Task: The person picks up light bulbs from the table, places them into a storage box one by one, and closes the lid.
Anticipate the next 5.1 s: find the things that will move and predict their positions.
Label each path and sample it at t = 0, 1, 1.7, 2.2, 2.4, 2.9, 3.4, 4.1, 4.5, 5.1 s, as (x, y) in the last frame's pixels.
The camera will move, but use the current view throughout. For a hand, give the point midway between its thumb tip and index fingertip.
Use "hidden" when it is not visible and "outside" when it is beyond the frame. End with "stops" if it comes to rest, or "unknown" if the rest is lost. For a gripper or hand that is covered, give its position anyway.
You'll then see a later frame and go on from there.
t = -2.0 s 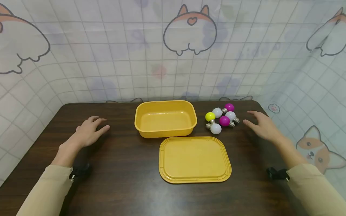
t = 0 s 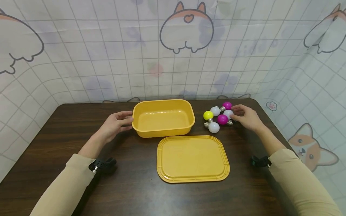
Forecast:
white light bulb: (229, 114) (229, 115) (230, 113) (232, 110) (231, 109) (226, 108) (217, 107) (204, 104) (195, 104) (183, 106)
right hand: (228, 112) (227, 114) (228, 112) (230, 109) (230, 108) (223, 107) (215, 106) (202, 104) (194, 104) (181, 106)

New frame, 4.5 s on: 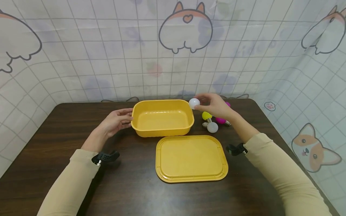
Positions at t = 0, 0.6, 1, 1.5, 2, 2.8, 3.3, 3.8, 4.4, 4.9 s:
white light bulb: (194, 104) (182, 106) (174, 107) (166, 109) (158, 111) (149, 114) (145, 117) (144, 117) stops
right hand: (193, 104) (180, 106) (173, 107) (165, 109) (158, 111) (148, 113) (145, 116) (144, 115) (148, 116) (149, 115)

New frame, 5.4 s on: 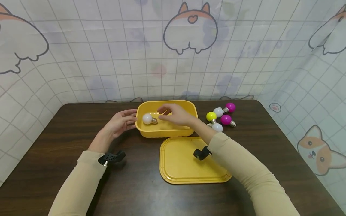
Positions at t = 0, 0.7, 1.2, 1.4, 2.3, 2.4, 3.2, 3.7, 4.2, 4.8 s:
right hand: (159, 115) (166, 114) (175, 111) (179, 110) (196, 109) (198, 109) (216, 109) (224, 111) (229, 113) (225, 116)

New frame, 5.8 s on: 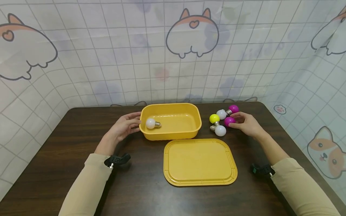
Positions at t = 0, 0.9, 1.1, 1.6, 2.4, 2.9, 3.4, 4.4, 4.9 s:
magenta light bulb: (230, 122) (230, 118) (229, 115) (227, 111) (216, 106) (209, 105) (201, 102) (182, 104) (176, 105)
right hand: (227, 120) (227, 116) (227, 114) (225, 110) (215, 105) (207, 104) (200, 102) (181, 104) (176, 105)

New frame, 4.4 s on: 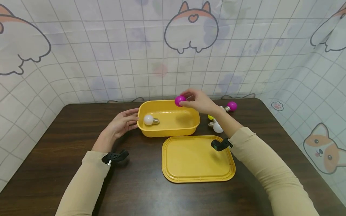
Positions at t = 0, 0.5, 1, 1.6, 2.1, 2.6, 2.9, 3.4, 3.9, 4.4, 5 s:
magenta light bulb: (181, 101) (174, 102) (169, 106) (165, 109) (162, 110) (159, 112) stops
right hand: (179, 100) (174, 101) (169, 106) (165, 108) (162, 109) (159, 110) (159, 111) (158, 111) (161, 110) (166, 108) (177, 107)

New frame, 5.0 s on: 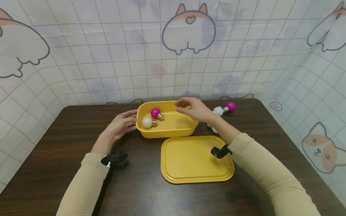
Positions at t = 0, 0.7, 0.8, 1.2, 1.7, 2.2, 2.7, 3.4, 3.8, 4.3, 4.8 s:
right hand: (175, 108) (189, 108) (191, 108) (200, 108) (211, 107) (220, 107) (225, 106) (231, 105) (232, 104) (229, 102) (227, 103)

